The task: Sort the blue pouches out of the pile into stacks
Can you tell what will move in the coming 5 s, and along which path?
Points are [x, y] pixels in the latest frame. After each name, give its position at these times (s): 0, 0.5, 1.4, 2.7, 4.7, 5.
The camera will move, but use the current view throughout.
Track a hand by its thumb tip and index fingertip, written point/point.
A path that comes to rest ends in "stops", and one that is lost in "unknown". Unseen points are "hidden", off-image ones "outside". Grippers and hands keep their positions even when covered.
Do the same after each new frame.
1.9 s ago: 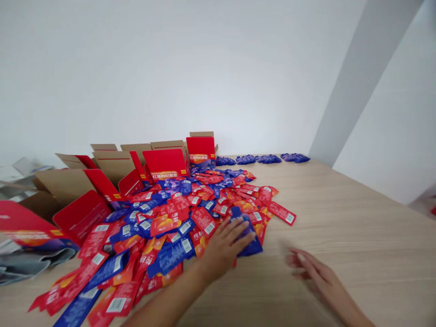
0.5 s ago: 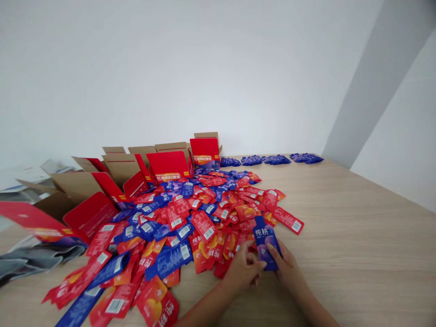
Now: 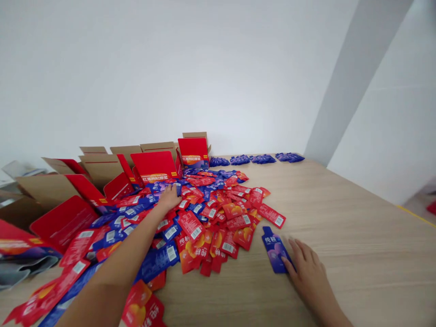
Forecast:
blue pouch: [275, 251] [293, 236] stops
blue pouch: [174, 190] [165, 186] [284, 240] [281, 239] [295, 235] [295, 235]
blue pouch: hidden hidden hidden [206, 196] [270, 234] [292, 241]
left hand: [180, 196]/[175, 186] [170, 193]/[175, 186] [264, 239]/[259, 228] [207, 201]/[204, 191] [282, 248]/[271, 257] [284, 246]/[282, 252]
right hand: [281, 256]/[282, 242] [275, 269]/[277, 245] [288, 248]/[288, 254] [278, 251]/[273, 238] [278, 240]/[270, 245] [299, 242]/[299, 256]

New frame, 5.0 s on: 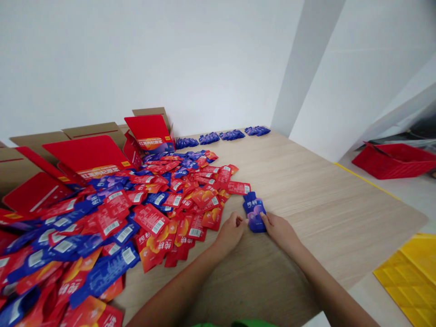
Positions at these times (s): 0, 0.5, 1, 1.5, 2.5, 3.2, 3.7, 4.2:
blue pouch: [248, 215] [248, 215] [248, 215] [248, 215] [248, 215] [274, 214] [280, 227] [226, 233]
blue pouch: [250, 216] [250, 216] [250, 216] [250, 216] [250, 216] [269, 213] [276, 228] [222, 234]
blue pouch: [255, 213] [241, 217] [235, 221] [238, 218] [240, 219] [259, 218] [266, 237] [213, 248]
red pouch: [95, 315] [95, 315] [95, 315] [95, 315] outside [202, 226] hidden hidden
bunch of red pouches: [169, 236] [169, 236] [169, 236] [169, 236] [169, 236] [202, 203] [221, 181] [217, 185]
left hand: [247, 220]/[245, 225] [241, 238]/[245, 228] [202, 226]/[208, 220] [241, 221]/[239, 209] [122, 319]/[131, 286] [212, 230]/[212, 215] [207, 188]/[217, 186] [182, 217]/[179, 207]
right hand: [260, 213]/[261, 223] [252, 217]/[261, 202] [241, 221]/[241, 207] [242, 226]/[245, 212] [236, 239]/[229, 225] [257, 229]/[254, 214] [266, 252]/[265, 231] [218, 268]/[213, 240]

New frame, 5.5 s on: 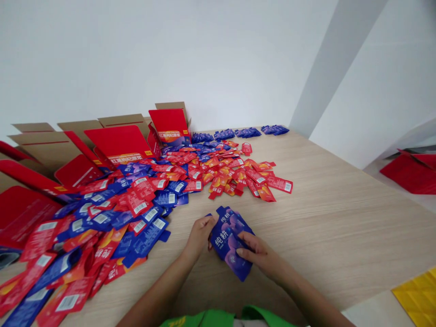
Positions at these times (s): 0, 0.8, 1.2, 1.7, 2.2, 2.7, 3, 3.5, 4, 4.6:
blue pouch: [230, 249] [245, 218] [253, 216] [255, 225] [255, 225] [255, 225] [255, 225] [255, 225] hidden hidden
blue pouch: [177, 188] [177, 188] [177, 186] [220, 205] [246, 228] [276, 221] [271, 223] [264, 214] [277, 219] [277, 219]
blue pouch: hidden hidden hidden hidden [168, 211] [168, 211] [166, 210] [167, 207] [221, 205] hidden
left hand: [218, 215]/[217, 229] [245, 219]/[238, 201] [186, 193]/[184, 181] [216, 213]/[224, 202] [249, 249]/[246, 261] [205, 219]/[206, 221] [175, 217]/[172, 201] [171, 211]/[180, 201] [207, 205]/[208, 192] [242, 257]/[243, 278]
right hand: [236, 249]/[234, 244] [251, 217]/[249, 205] [244, 222]/[242, 209] [240, 218]/[223, 223] [248, 214]/[250, 215] [271, 198]/[269, 207] [263, 203]/[262, 203] [259, 215]/[253, 213] [238, 216]/[228, 213] unknown

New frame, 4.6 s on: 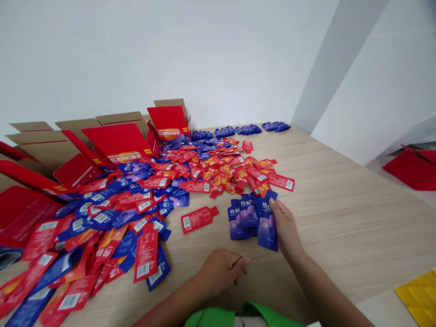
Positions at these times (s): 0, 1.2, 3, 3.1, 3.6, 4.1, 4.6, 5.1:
blue pouch: [237, 222] [237, 222] [237, 222] [237, 222] [237, 222] [237, 222] [256, 225] [240, 226]
blue pouch: [279, 220] [279, 220] [279, 220] [279, 220] [279, 220] [274, 217] [270, 214] [251, 215]
blue pouch: hidden [264, 213] [264, 213] [264, 213] [264, 213] [254, 214] [245, 215] [237, 216]
blue pouch: hidden [241, 232] hidden hidden hidden hidden hidden [228, 214]
blue pouch: hidden hidden hidden [231, 238] [257, 250] [266, 219] [257, 215] [240, 221]
left hand: [243, 257]/[244, 278] [225, 230]/[237, 221] unknown

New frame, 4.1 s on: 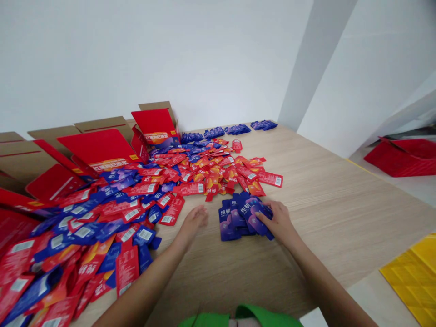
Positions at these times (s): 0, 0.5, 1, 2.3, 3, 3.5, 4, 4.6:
blue pouch: [238, 213] [238, 213] [238, 213] [238, 213] [238, 213] [233, 223] [249, 219] [249, 219]
blue pouch: [228, 223] [240, 225] [226, 228] [218, 236] [218, 236] [219, 240] [234, 227] [239, 226]
blue pouch: hidden hidden [244, 228] [272, 229] stops
blue pouch: [261, 215] [258, 213] [238, 215] [258, 213] stops
blue pouch: [243, 214] [235, 215] [228, 217] [203, 210] [202, 209] [201, 209] [211, 214] [217, 213]
blue pouch: hidden hidden [220, 215] [190, 209] [186, 210] [186, 209] [198, 211] [203, 212]
blue pouch: [258, 217] [248, 214] [232, 221] [199, 226] [196, 225] [196, 226] [202, 232] [205, 236]
left hand: [208, 211]/[206, 208] [240, 210]/[238, 210] [231, 216]/[223, 205] [205, 219]/[198, 208] [201, 219]/[195, 208] [200, 219]/[196, 208] [208, 226]/[208, 212] [210, 227]/[210, 218]
right hand: [257, 212]/[261, 205] [252, 213]/[257, 200] [246, 212]/[244, 203] [266, 204]/[264, 204] [263, 200]/[262, 197] [214, 256]/[212, 231] [223, 221]/[220, 212] [219, 221]/[213, 211]

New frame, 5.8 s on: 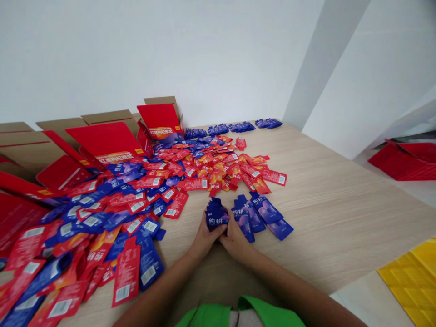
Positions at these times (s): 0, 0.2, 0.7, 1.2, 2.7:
blue pouch: [243, 223] [243, 223] [241, 221] [242, 221] [229, 220]
left hand: [224, 224]/[216, 207] [225, 219]/[221, 207] [216, 213]/[220, 212] stops
right hand: [219, 230]/[220, 203] [222, 226]/[224, 199] [239, 220]/[249, 201] [238, 225]/[248, 200] [267, 206]/[276, 196]

